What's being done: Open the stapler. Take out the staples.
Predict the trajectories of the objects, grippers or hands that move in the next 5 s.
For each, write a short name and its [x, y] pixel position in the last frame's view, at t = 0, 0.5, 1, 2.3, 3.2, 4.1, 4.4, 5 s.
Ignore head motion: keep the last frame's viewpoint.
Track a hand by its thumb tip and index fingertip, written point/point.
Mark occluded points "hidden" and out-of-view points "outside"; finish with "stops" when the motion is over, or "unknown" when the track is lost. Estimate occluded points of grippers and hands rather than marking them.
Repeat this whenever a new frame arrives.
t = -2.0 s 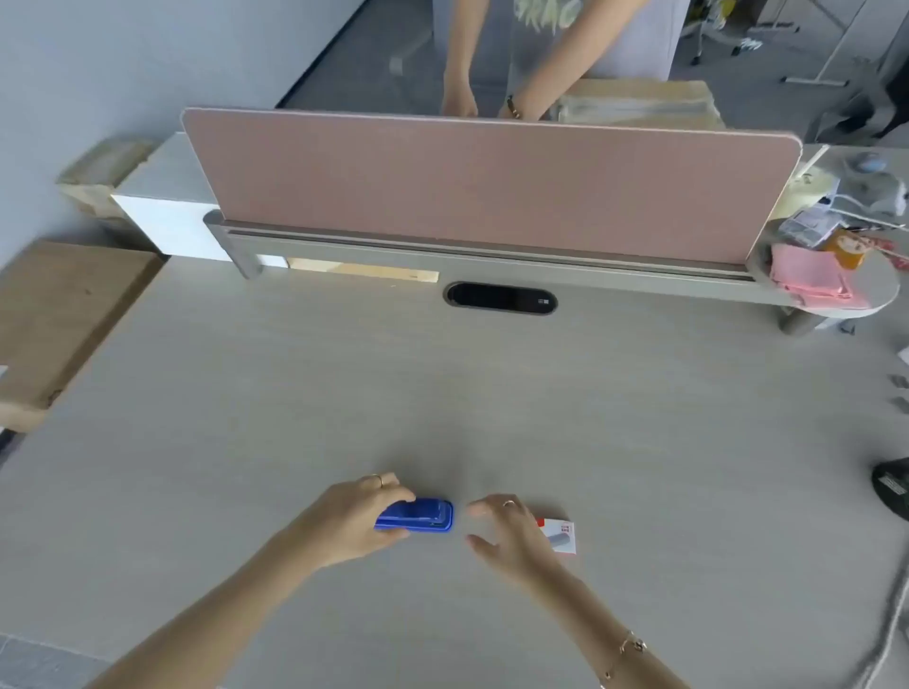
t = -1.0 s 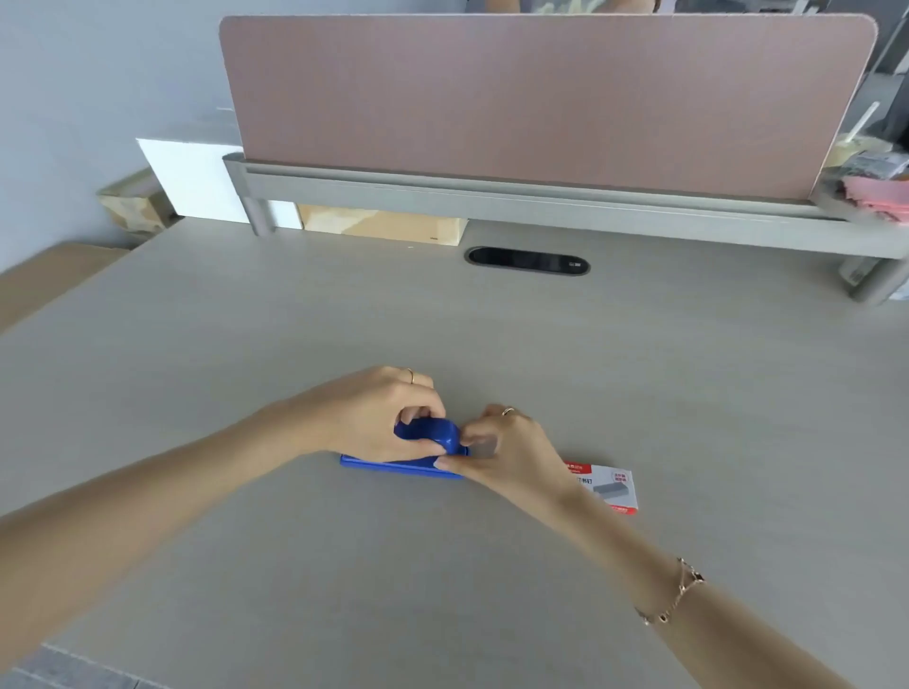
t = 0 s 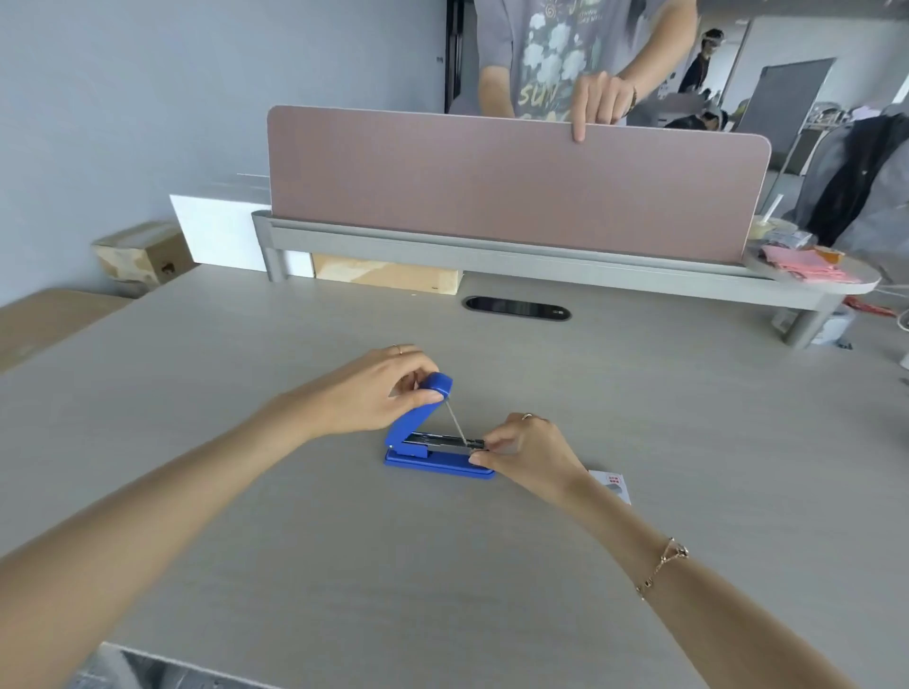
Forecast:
blue stapler: [430, 446] [390, 469] [375, 454] [437, 502] stops
red and white staple box: [611, 486] [611, 486] [611, 486] [611, 486] [591, 483] [589, 474] stops
left hand: [439, 390]/[434, 390] [386, 380]/[386, 373] [314, 422]/[314, 407] [472, 465]/[479, 424] [577, 497]/[568, 468] [545, 484]/[531, 458] [544, 482]/[533, 455] [550, 477]/[547, 456]
right hand: [472, 453]/[483, 456] [467, 455]/[475, 460] [469, 455]/[476, 455] [568, 473]/[574, 460] [609, 505]/[610, 478] [627, 495]/[627, 469] stops

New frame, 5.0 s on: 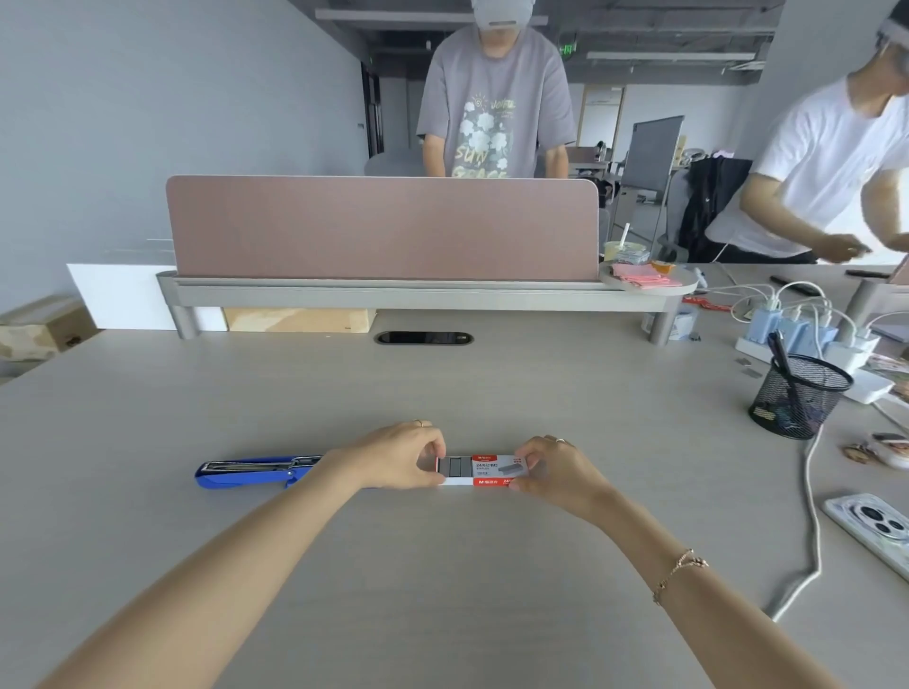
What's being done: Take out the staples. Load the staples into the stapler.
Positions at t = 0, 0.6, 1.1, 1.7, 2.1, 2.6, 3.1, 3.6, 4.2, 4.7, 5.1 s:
red and white staple box: [483, 470] [484, 471] [483, 476] [477, 484] [456, 481] stops
strip of metal staples: hidden hidden [442, 468] [451, 459] [455, 466] [458, 468] [452, 460] [407, 446] [366, 449] stops
left hand: [442, 477]/[441, 459] [443, 476]/[442, 455] [445, 451]/[430, 456] [448, 439]/[439, 452] [451, 445]/[444, 462] [450, 453]/[441, 468] [445, 461]/[439, 454] [405, 448]/[400, 443] [358, 461]/[357, 454] stops
right hand: [513, 482]/[514, 460] [512, 482]/[515, 459] [513, 480]/[516, 458] [478, 482]/[488, 454] [466, 476]/[470, 469] [468, 474]/[469, 466] [464, 466]/[459, 461] [422, 447]/[418, 440] [381, 448]/[375, 437] [377, 451]/[376, 443] [375, 453]/[375, 446]

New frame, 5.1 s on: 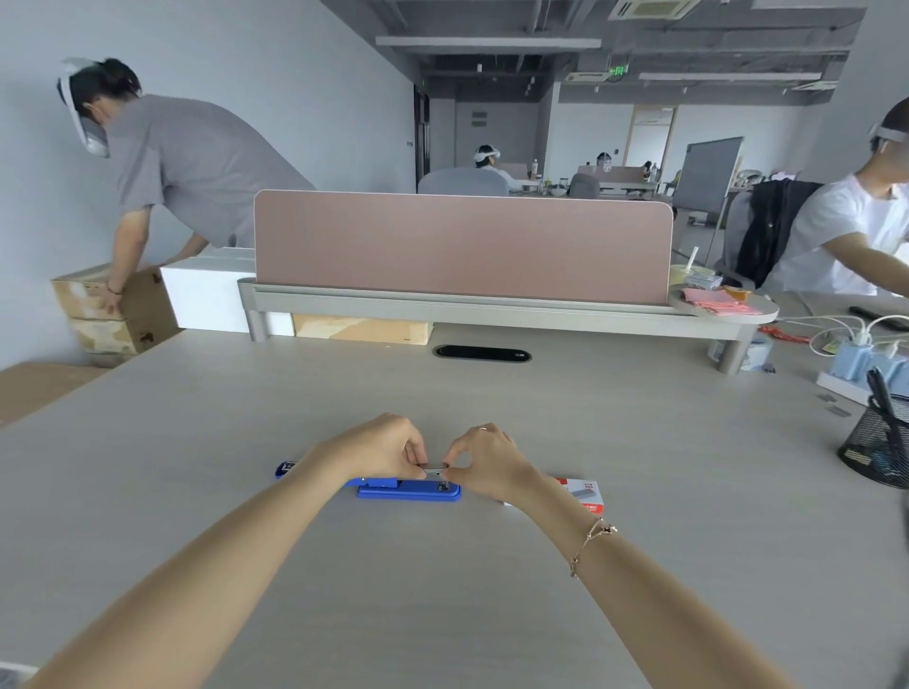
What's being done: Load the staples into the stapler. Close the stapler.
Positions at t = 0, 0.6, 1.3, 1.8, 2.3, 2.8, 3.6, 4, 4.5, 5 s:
blue stapler: [391, 487] [391, 487] [388, 482] [380, 481] [379, 480] [394, 479] [413, 480] stops
left hand: [425, 473]/[425, 465] [423, 471]/[429, 468] [339, 486]/[344, 465] [305, 483]/[306, 472] [310, 445]/[319, 433] [405, 435]/[406, 413] [411, 472]/[415, 461] [403, 474]/[410, 464] stops
right hand: [447, 466]/[444, 459] [446, 473]/[446, 461] [445, 491]/[456, 476] [446, 490]/[456, 474] [445, 493]/[455, 475] [446, 493]/[454, 475] [449, 494]/[457, 486] [438, 467]/[444, 448] [438, 472]/[443, 460] [439, 474]/[442, 464]

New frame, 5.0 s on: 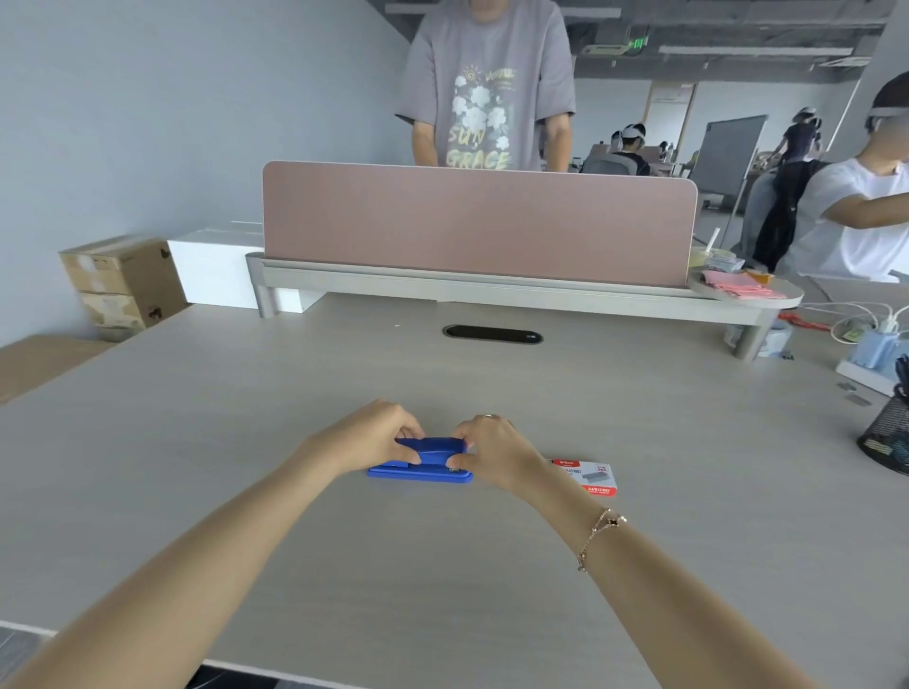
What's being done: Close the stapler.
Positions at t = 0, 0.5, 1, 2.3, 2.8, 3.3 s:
blue stapler: [425, 460] [422, 456] [420, 456] [495, 361] [511, 350] [514, 342]
left hand: [415, 456]/[425, 447] [405, 458]/[413, 448] [396, 468]/[406, 457] [480, 364]/[483, 360] [498, 352]/[502, 347] [502, 342]/[505, 337]
right hand: [451, 453]/[453, 443] [450, 448]/[453, 437] [446, 478]/[460, 464] [517, 373]/[524, 369] [531, 362]/[542, 358] [533, 355]/[539, 351]

